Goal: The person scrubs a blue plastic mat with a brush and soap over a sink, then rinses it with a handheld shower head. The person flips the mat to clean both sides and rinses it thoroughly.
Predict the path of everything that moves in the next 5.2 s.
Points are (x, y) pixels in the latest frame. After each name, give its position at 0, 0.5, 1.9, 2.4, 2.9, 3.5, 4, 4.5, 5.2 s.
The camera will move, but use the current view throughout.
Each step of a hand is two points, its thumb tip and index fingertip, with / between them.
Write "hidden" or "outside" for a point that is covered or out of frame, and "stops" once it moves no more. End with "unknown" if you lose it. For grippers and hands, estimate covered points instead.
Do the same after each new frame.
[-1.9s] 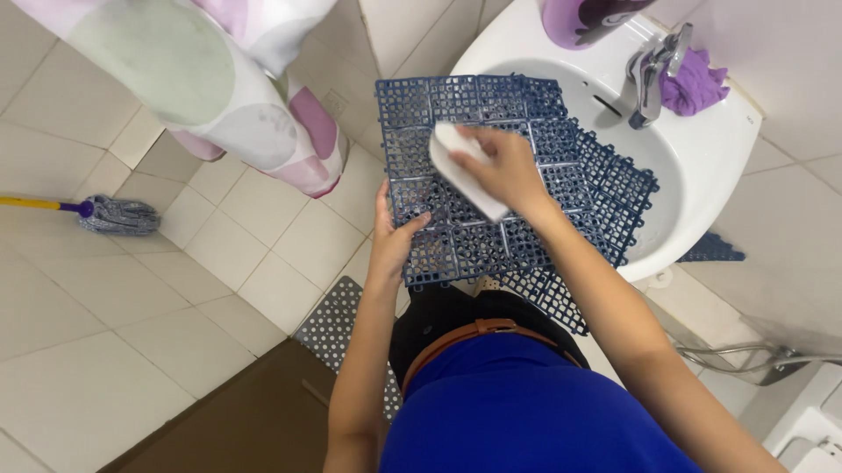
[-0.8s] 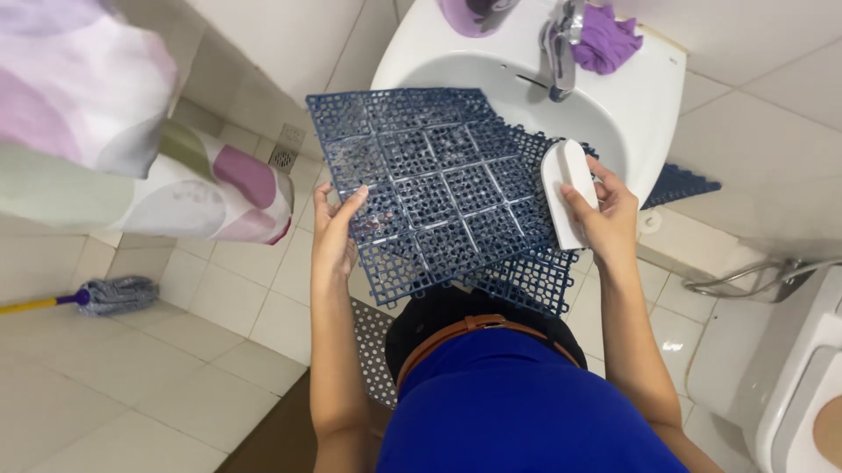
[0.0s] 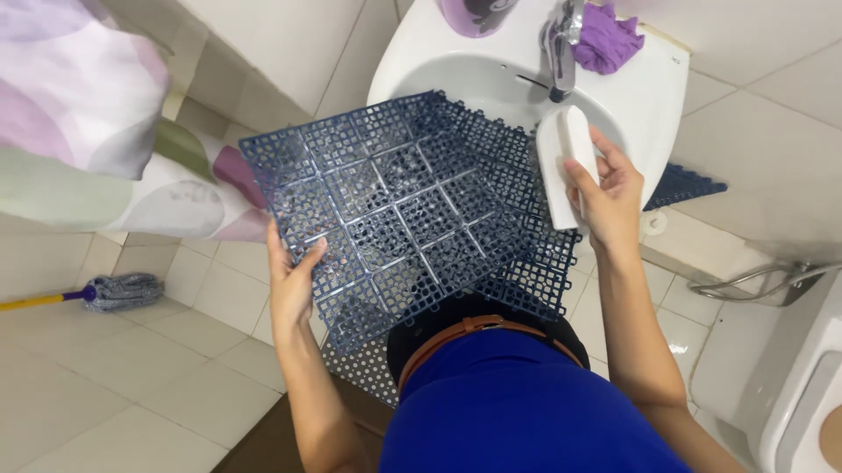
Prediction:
blue plastic grid mat: (385, 213) (389, 211) (399, 204) (409, 189) (418, 178) (422, 178) (421, 180) (423, 181) (416, 183)
white scrub brush: (567, 166) (450, 109) (492, 157) (473, 189) (448, 205) (582, 233) (576, 202) (529, 213) (504, 232)
left hand: (323, 244)/(283, 207) (329, 253)/(290, 226) (339, 242)/(301, 214) (355, 223)/(319, 194) stops
right hand: (567, 162)/(583, 129) (447, 96)/(458, 70) (493, 153)/(502, 126) (474, 187)/(484, 153) (441, 216)/(449, 176) (575, 247)/(570, 214) (574, 199)/(577, 169) (532, 209)/(530, 173) (505, 230)/(495, 196)

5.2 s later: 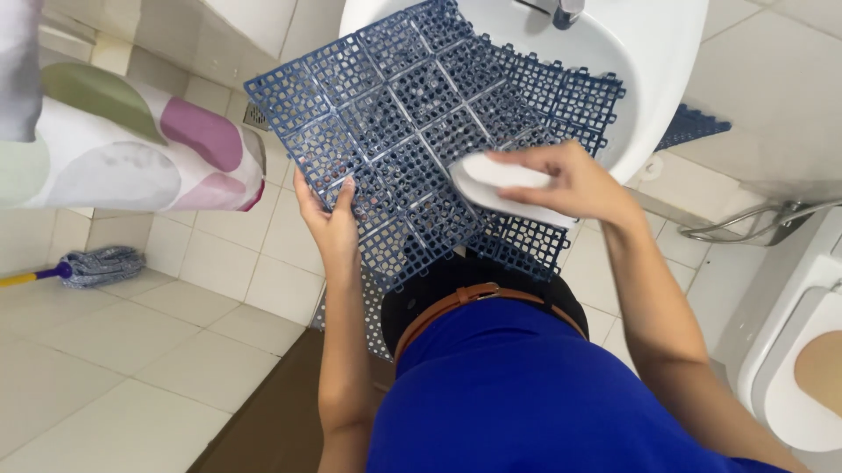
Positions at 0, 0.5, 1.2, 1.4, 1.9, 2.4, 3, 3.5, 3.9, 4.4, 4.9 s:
blue plastic grid mat: (410, 138) (415, 133) (416, 139) (416, 138) (416, 137) (418, 136) (421, 145) (428, 143) (435, 140) (423, 149) (412, 119)
white scrub brush: (509, 187) (533, 213) (493, 198) (430, 232) (440, 244) (453, 238) (399, 184) (350, 170) (329, 137) (399, 125) (610, 82)
left hand: (349, 181)/(306, 154) (351, 177)/(305, 149) (353, 177)/(306, 153) (354, 177)/(310, 153) (357, 178)/(313, 151) (358, 177)/(312, 153) (293, 184)/(325, 146) (299, 188)/(323, 152) (376, 179)/(336, 150) (372, 173)/(332, 143) (362, 134)/(309, 76)
right hand: (510, 184)/(498, 147) (536, 219)/(510, 185) (494, 206)/(474, 171) (440, 233)/(417, 195) (453, 259)/(425, 229) (462, 258)/(431, 231) (396, 193)/(379, 155) (342, 161)/(338, 128) (311, 133)/(306, 104) (404, 113)/(413, 82) (626, 54)/(620, 27)

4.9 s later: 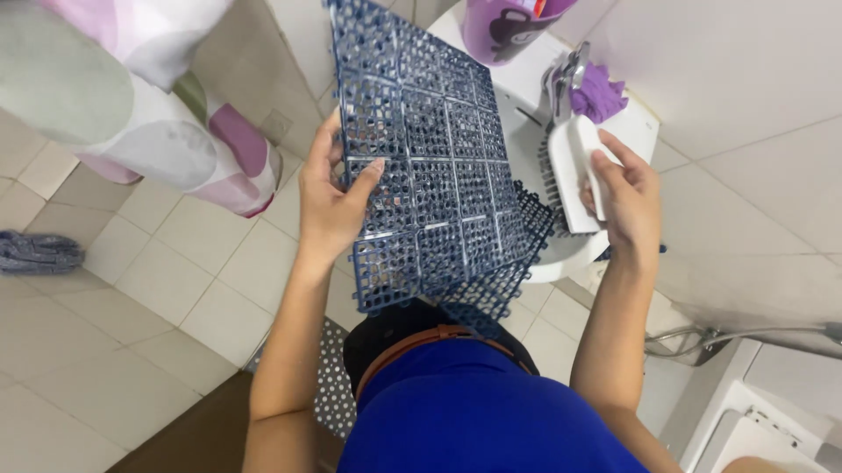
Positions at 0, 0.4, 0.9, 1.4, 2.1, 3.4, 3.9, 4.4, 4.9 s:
blue plastic grid mat: (424, 160) (471, 139) (411, 227) (450, 195) (438, 202) (458, 223) (454, 206) stops
white scrub brush: (579, 173) (598, 188) (618, 191) (582, 211) (406, 192) (446, 133) (396, 232) (407, 233) (431, 226)
left hand: (380, 161)/(350, 105) (411, 151)/(400, 38) (430, 291)/(489, 287) (401, 256)/(382, 211) (351, 261)/(356, 259) (367, 260)/(371, 261) (383, 261)/(378, 255) (373, 256)/(370, 250) (377, 257)/(374, 252)
right hand: (594, 155)/(591, 136) (643, 160)/(609, 156) (662, 170)/(634, 168) (588, 205)/(606, 175) (406, 184)/(405, 160) (440, 122)/(447, 105) (401, 229)/(403, 208) (400, 237)/(408, 206) (427, 225)/(437, 203)

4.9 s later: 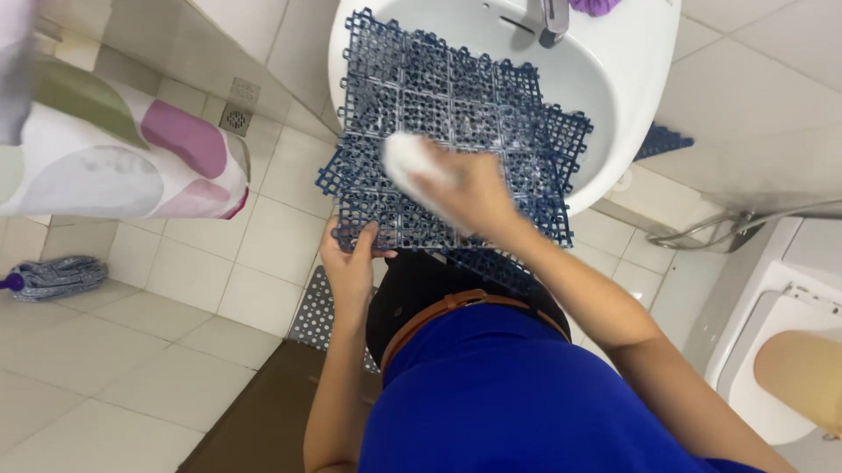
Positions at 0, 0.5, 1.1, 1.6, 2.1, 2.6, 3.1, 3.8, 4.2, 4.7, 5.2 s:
blue plastic grid mat: (447, 141) (453, 143) (466, 139) (469, 135) (453, 136) (427, 179) (438, 185) (468, 125) (473, 124) (456, 117) (420, 142)
white scrub brush: (424, 176) (451, 206) (481, 225) (533, 226) (536, 224) (539, 218) (567, 212) (637, 163) (593, 139) (618, 148) (585, 112)
left hand: (373, 223)/(368, 218) (377, 226)/(372, 223) (381, 222)/(375, 226) (381, 216)/(374, 217) (359, 211)/(350, 213) (313, 203)/(302, 200) (332, 216)/(321, 212) (400, 209)/(389, 205) (370, 55)/(347, 73) (378, 43)/(361, 32) (356, 167)/(316, 132)
right hand: (419, 176)/(425, 148) (463, 204)/(457, 172) (492, 248)/(469, 217) (545, 251)/(520, 220) (554, 253)/(531, 221) (554, 254)/(533, 217) (578, 240)/(563, 201) (639, 162)/(651, 128) (602, 147)/(613, 106) (626, 149)/(640, 112) (595, 110)/(607, 67)

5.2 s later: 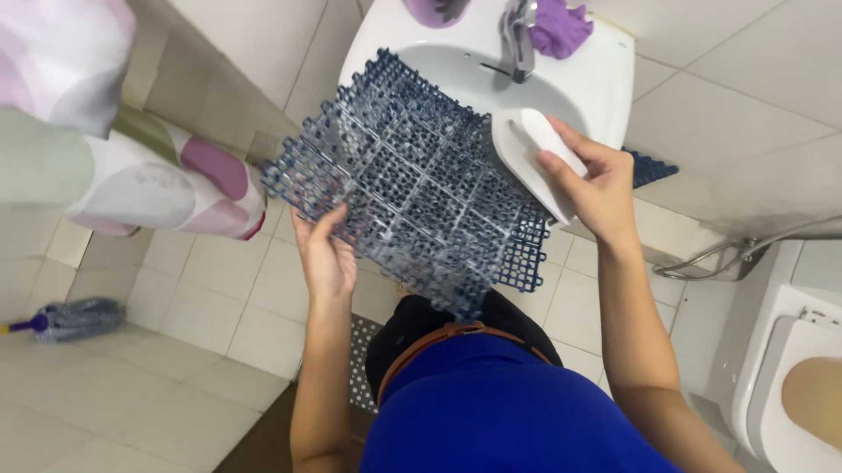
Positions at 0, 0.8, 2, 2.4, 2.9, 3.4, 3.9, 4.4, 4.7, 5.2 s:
blue plastic grid mat: (397, 188) (428, 197) (427, 191) (428, 191) (426, 183) (408, 179) (445, 220) (598, 376) outside outside
white scrub brush: (538, 160) (338, 221) (455, 58) outside outside outside outside hidden hidden hidden
left hand: (340, 209)/(308, 180) (360, 257)/(335, 237) (355, 244)/(324, 221) (356, 239)/(321, 212) (353, 235)/(319, 210) (337, 234)/(296, 204) (341, 278)/(322, 236) (503, 367)/(507, 316) (595, 443)/(602, 401) (681, 471)/(685, 438)
right hand: (540, 159)/(547, 124) (331, 228)/(333, 202) (450, 46)/(459, 27) outside outside outside (639, 202)/(642, 188) (692, 436)/(707, 418) outside outside

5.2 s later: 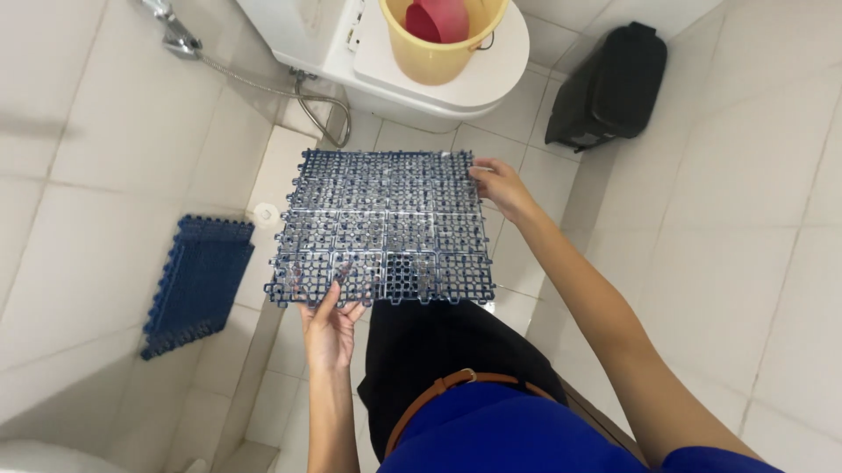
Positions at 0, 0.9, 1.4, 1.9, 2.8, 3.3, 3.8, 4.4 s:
blue plastic grid mat: (385, 223) (382, 186) (394, 196) (376, 178) (334, 147) (361, 154) (387, 125) (477, 95)
yellow bucket with red dipper: (441, 29) (435, 116) (443, 131) (434, 91) (396, 40) outside stops
left hand: (335, 290)/(310, 269) (331, 248)/(314, 223) (331, 251)/(324, 231) (314, 240)/(300, 218) (297, 222)/(278, 205) (317, 205)/(304, 186) (343, 154)/(330, 148) (302, 173)/(270, 174)
right hand: (472, 170)/(470, 165) (466, 173)/(464, 172) (468, 194)/(474, 193) (443, 175)/(450, 177) (425, 116)/(425, 123) (437, 162)/(427, 169) (443, 133)/(454, 130) (443, 170)/(449, 160)

